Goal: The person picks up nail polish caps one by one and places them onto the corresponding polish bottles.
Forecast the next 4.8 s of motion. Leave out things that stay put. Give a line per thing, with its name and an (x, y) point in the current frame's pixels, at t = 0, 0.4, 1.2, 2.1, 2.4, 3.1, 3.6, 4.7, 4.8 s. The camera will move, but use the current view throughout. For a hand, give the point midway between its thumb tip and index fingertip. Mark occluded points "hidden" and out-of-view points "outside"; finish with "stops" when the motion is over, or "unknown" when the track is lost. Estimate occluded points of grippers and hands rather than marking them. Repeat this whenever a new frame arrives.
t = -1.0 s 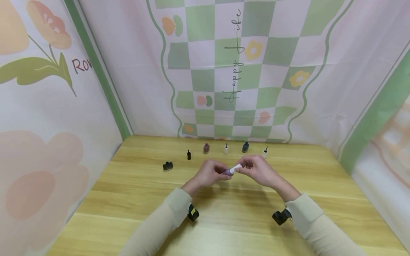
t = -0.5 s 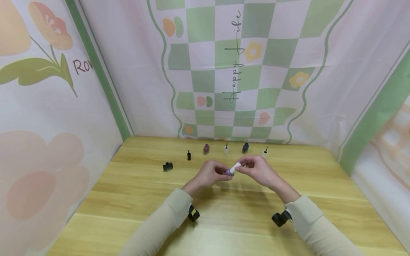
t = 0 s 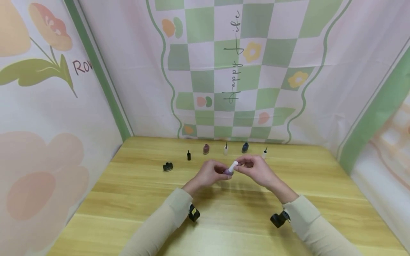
lilac nail polish bottle with white cap: (231, 169) (230, 169) (232, 169) (240, 168) (243, 168) (256, 168) (266, 167) (286, 172) (287, 172)
left hand: (240, 175) (240, 174) (242, 173) (249, 172) (253, 172) (265, 173) (275, 172) (294, 177) (294, 177)
right hand: (242, 166) (242, 165) (242, 165) (249, 163) (254, 164) (266, 164) (276, 163) (298, 168) (298, 169)

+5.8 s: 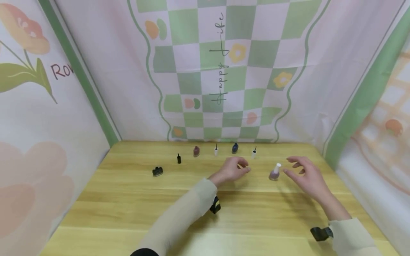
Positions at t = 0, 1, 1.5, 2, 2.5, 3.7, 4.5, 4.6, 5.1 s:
left hand: (258, 167) (238, 165) (241, 160) (244, 156) (243, 152) stops
right hand: (294, 164) (264, 169) (261, 161) (263, 157) (263, 155) (261, 154) stops

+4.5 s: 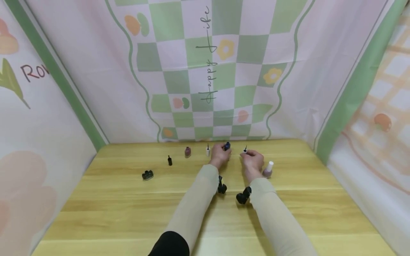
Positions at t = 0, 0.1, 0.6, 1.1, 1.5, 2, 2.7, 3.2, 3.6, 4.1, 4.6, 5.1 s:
dark blue nail polish bottle: (227, 146) (227, 147) (227, 149) (225, 153) (224, 153) (220, 154) (217, 156) (217, 157) (216, 159) stops
white brush cap: (245, 151) (244, 151) (243, 152) (243, 155) (240, 156) (237, 156) (239, 156) (239, 154) (239, 152) (238, 153) (236, 155) (234, 155)
left hand: (238, 147) (237, 147) (238, 150) (237, 156) (235, 156) (231, 156) (229, 159) (229, 162) stops
right hand: (252, 152) (252, 152) (251, 154) (250, 156) (248, 157) (245, 158) (246, 157) (249, 153) (249, 151) (248, 152) (245, 154) (243, 154)

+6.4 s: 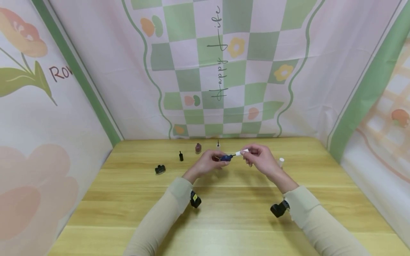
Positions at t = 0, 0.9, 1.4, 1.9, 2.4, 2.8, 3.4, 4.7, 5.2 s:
white brush cap: (241, 153) (238, 154) (236, 156) (235, 159) (234, 158) (235, 160) stops
right hand: (250, 152) (246, 154) (244, 155) (244, 156) (247, 156) (248, 158) (245, 160) stops

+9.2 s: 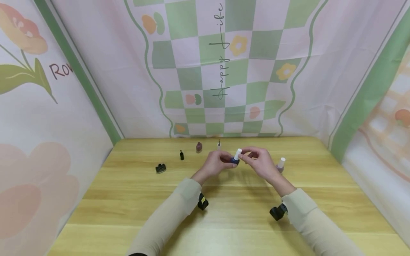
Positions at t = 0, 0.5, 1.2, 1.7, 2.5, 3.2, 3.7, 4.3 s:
dark blue nail polish bottle: (234, 161) (239, 156) (243, 151) (245, 151) stops
white brush cap: (238, 154) (242, 149) (245, 144) (247, 144) stops
left hand: (245, 163) (249, 157) (253, 152) (255, 151) (255, 152) (249, 153) (238, 158) (226, 160)
right hand: (247, 153) (252, 148) (256, 143) (257, 143) (259, 144) (259, 141) (253, 144) (247, 150)

